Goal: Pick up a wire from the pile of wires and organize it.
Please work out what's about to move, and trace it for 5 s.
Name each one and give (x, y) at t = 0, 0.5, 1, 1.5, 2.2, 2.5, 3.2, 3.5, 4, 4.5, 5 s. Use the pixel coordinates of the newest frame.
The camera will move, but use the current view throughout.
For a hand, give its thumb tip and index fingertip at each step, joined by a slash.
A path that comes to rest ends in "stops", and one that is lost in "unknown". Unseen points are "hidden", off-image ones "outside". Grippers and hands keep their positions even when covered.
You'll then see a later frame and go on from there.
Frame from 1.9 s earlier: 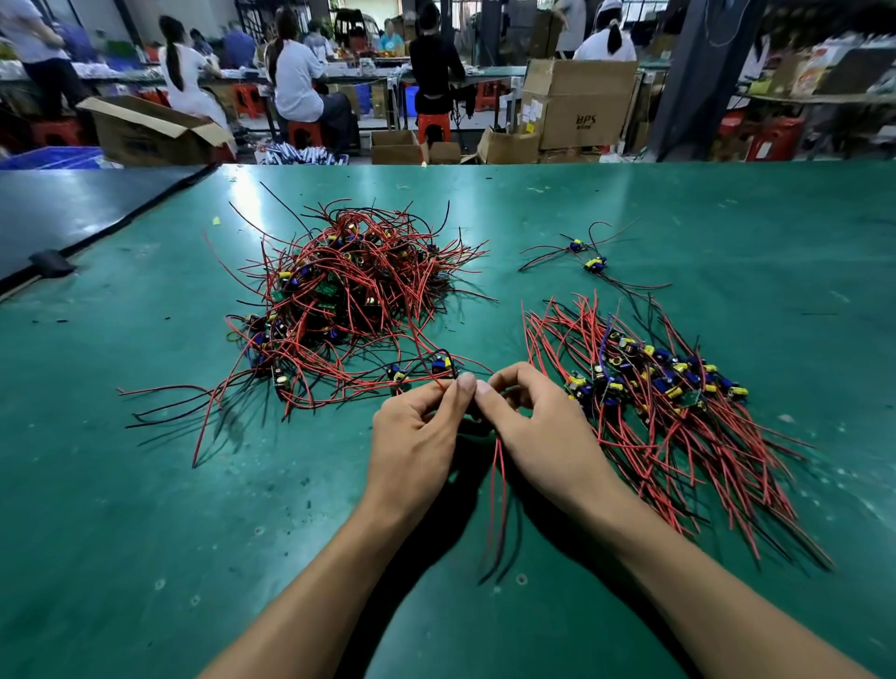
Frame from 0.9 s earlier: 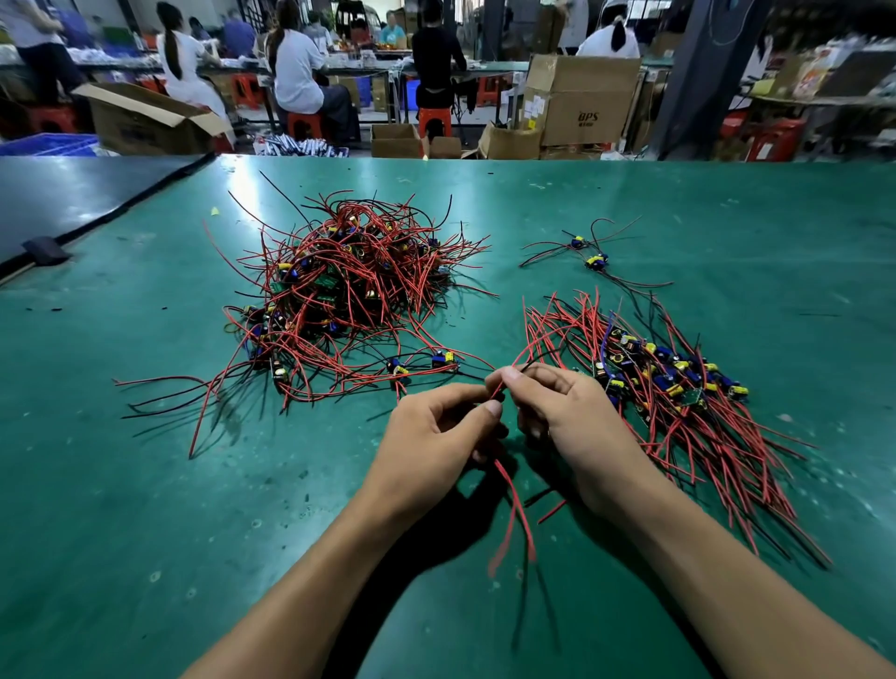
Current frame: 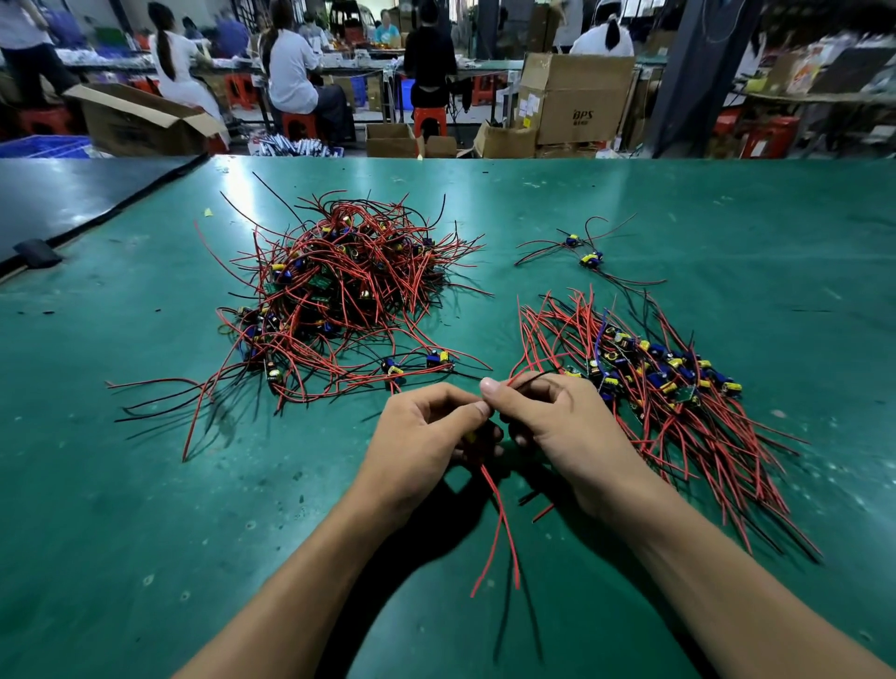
small circuit board with red and black wires: (473, 442) (479, 452) (458, 441) (462, 449) (463, 451) (466, 454) (444, 396) (460, 380) (466, 407) (518, 411) (488, 429)
left hand: (484, 409)/(490, 416) (489, 408)/(500, 418) (485, 402)/(495, 420) (489, 406)/(499, 421) (490, 410)/(503, 426) (496, 417)/(504, 432) (426, 360)/(436, 365) (437, 359)/(442, 359) (473, 373)/(482, 420) (513, 422)/(521, 408) (489, 417)/(491, 420)
right hand: (482, 380)/(488, 410) (497, 363)/(482, 385) (504, 362)/(492, 378) (525, 341)/(504, 373) (558, 330)/(540, 354) (549, 345)/(577, 378) (467, 423)/(464, 418) (493, 367)/(483, 404) (493, 377)/(492, 416) (508, 365)/(502, 382) (478, 383)/(484, 409)

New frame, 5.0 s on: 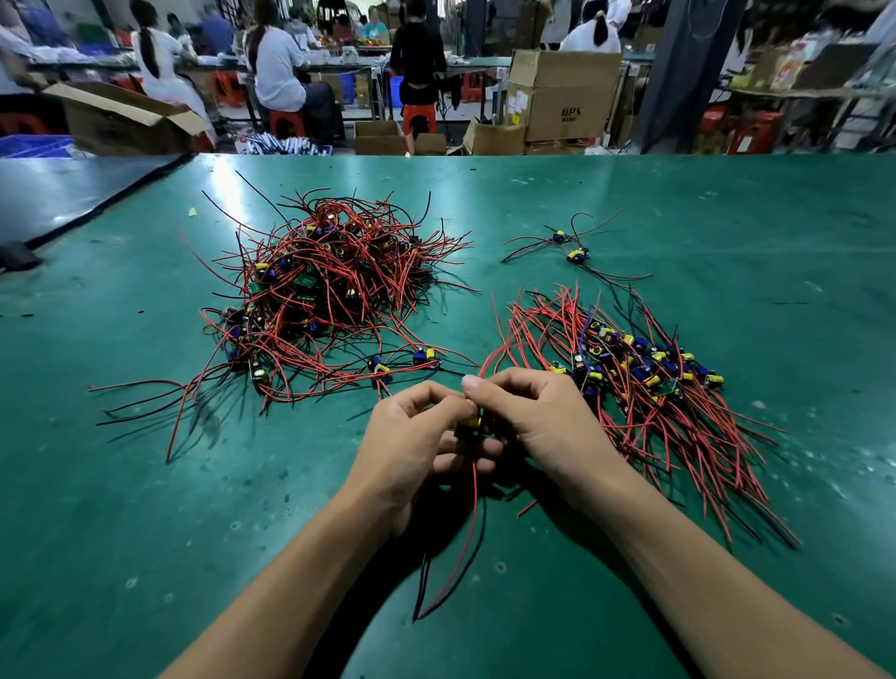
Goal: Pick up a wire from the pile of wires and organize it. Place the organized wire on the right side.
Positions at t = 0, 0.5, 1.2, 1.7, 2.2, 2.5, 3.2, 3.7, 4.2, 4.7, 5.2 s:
small circuit board with red and black wires: (473, 426) (475, 437) (476, 458) (475, 468) (466, 464) (466, 467) (464, 456) (457, 414) (484, 406) (530, 383) hidden
left hand: (474, 413)/(476, 416) (481, 417)/(487, 420) (484, 408)/(493, 418) (498, 422)/(502, 432) (483, 416)/(494, 424) (494, 423)/(505, 432) (481, 402)/(494, 410) (402, 346)/(458, 365) (395, 337)/(453, 348) (402, 386)/(386, 350) (412, 369)/(413, 365)
right hand: (462, 380)/(469, 406) (469, 379)/(479, 392) (468, 377)/(472, 401) (514, 341)/(505, 374) (475, 374)/(473, 393) (510, 345)/(502, 367) (541, 330)/(508, 352) (519, 333)/(492, 351) (469, 393)/(469, 373) (502, 370)/(495, 359) (484, 390)/(478, 376)

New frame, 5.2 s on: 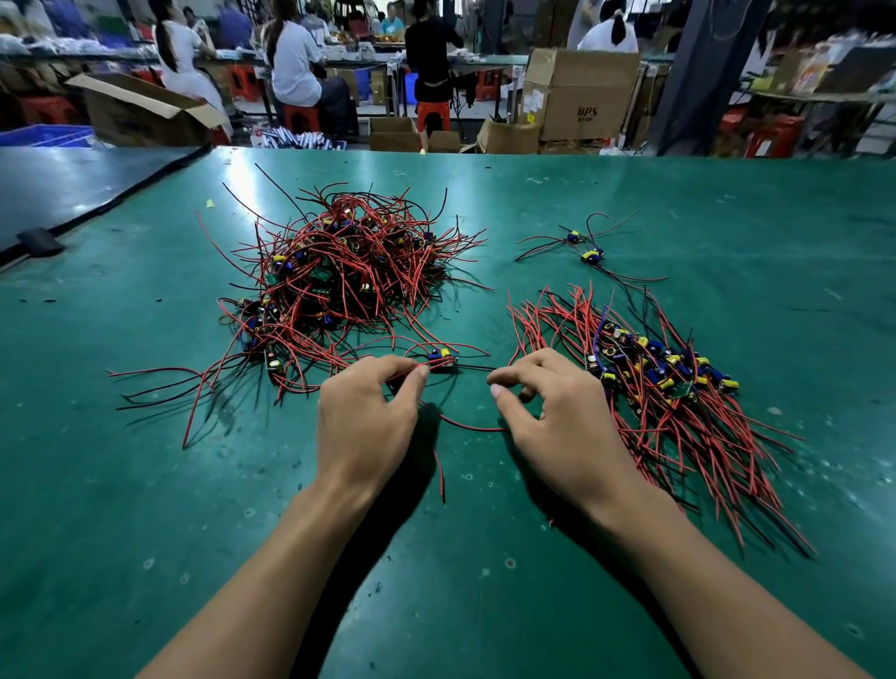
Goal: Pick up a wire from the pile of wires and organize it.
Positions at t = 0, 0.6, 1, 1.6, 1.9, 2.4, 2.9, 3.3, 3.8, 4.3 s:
small circuit board with red and black wires: (440, 357) (534, 334) (477, 374) (490, 379) (493, 387) (507, 412) (482, 436) (489, 456) stops
left hand: (425, 363)/(426, 359) (498, 405)/(472, 406) (460, 348)/(485, 380) (490, 397)/(495, 376) (498, 407)/(508, 395) (513, 422)/(519, 418) (490, 406)/(506, 420) (498, 426)/(517, 436) (504, 424)/(509, 440) (504, 428)/(509, 443)
right hand: (496, 387)/(491, 373) (533, 343)/(530, 318) (483, 375)/(464, 355) (506, 346)/(475, 359) (513, 343)/(502, 366) (491, 361)/(502, 396) (489, 364)/(499, 396) (507, 347)/(504, 392) (502, 359)/(495, 398) (555, 331)/(556, 365)

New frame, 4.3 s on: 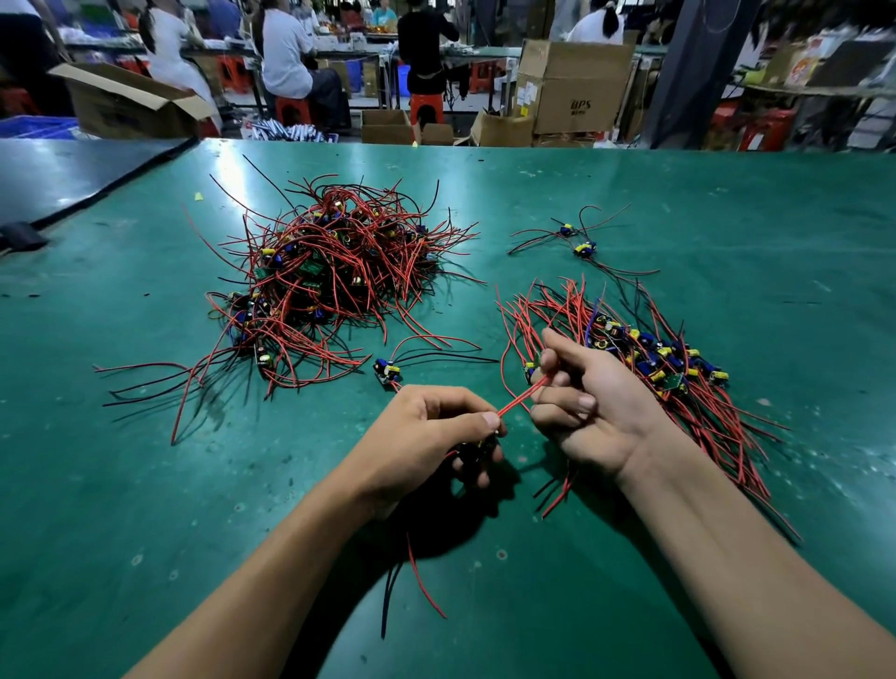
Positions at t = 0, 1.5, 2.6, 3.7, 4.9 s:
small circuit board with red and black wires: (476, 448) (428, 352) (452, 358) (471, 436) (463, 456)
left hand: (496, 421)/(501, 436) (415, 334)/(419, 340) (443, 344)/(473, 361) (495, 413)/(477, 421) (494, 406)/(505, 421)
right hand: (546, 324)/(548, 357) (438, 420)/(463, 404) (489, 344)/(483, 369) (474, 372)/(481, 389) (528, 322)/(516, 369)

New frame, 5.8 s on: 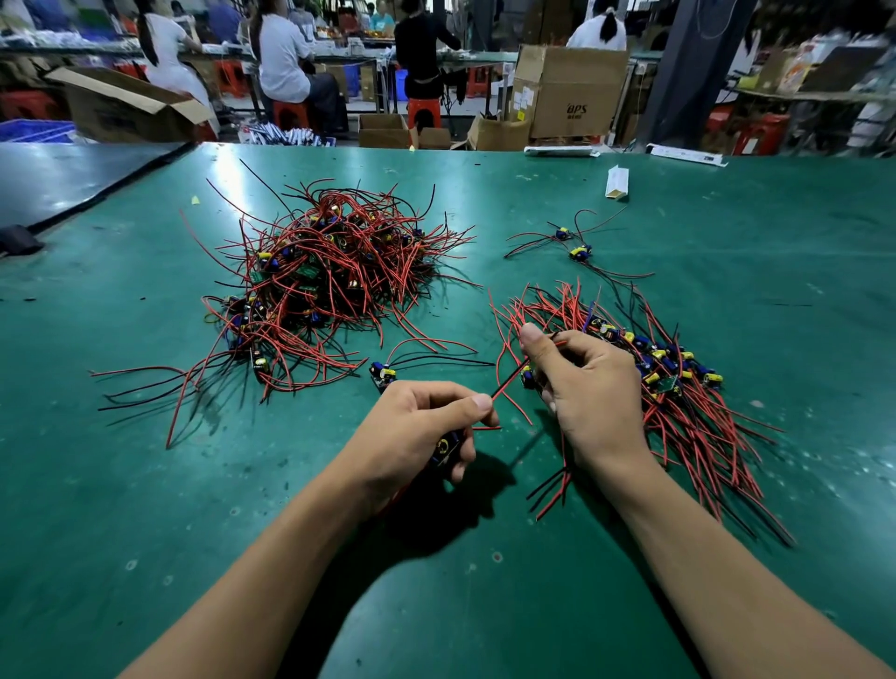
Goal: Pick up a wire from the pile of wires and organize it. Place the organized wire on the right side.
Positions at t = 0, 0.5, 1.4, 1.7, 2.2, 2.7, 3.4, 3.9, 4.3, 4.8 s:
small circuit board with red and black wires: (445, 448) (447, 450) (469, 392) (488, 380) (539, 375) hidden hidden hidden hidden hidden
small circuit board with red and black wires: (382, 374) (382, 374) (382, 374) (382, 374) (393, 387) (401, 375) (472, 388) (468, 434) (453, 435) (463, 449)
left hand: (488, 399)/(493, 426) (471, 381)/(483, 404) (395, 319)/(449, 327) (430, 341)/(452, 345) (422, 385)/(406, 378) (420, 373)/(405, 359) (481, 411)/(469, 363) (484, 411)/(477, 411) (479, 394)/(487, 406) (487, 407)/(482, 418)
right hand: (527, 323)/(529, 367) (545, 308)/(515, 341) (452, 401)/(456, 380) (481, 380)/(484, 369) (510, 361)/(509, 357) (487, 376)/(490, 374) (486, 346)/(474, 370) (471, 368)/(489, 377) (469, 365)/(489, 379) (488, 346)/(481, 374)

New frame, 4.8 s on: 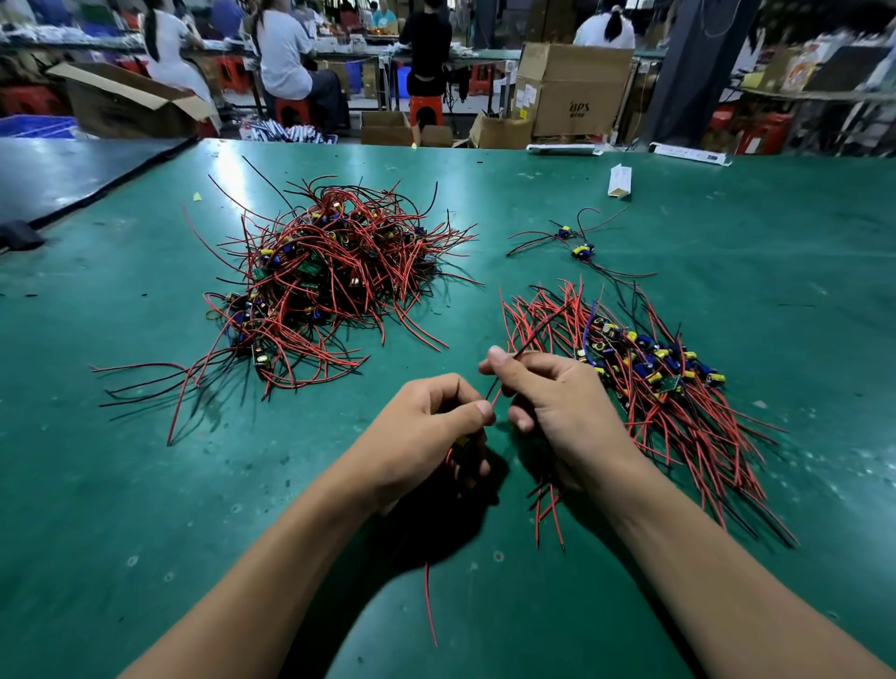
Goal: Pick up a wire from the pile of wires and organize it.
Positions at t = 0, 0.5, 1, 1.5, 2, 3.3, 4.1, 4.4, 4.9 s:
small circuit board with red and black wires: (465, 451) (462, 449) (457, 448) (455, 444) (445, 447) (459, 402) (479, 447) stops
left hand: (489, 407)/(483, 419) (496, 403)/(506, 414) (492, 407)/(493, 422) (486, 405)/(489, 421) (488, 410)/(493, 425) (473, 363)/(490, 396) (491, 415)/(499, 427) (488, 408)/(489, 419) (489, 413)/(488, 427)
right hand: (491, 347)/(483, 375) (507, 335)/(488, 362) (490, 352)/(487, 384) (537, 322)/(528, 360) (522, 328)/(503, 370) (476, 370)/(497, 394) (477, 380)/(460, 393) (488, 362)/(480, 381) (522, 323)/(505, 366)

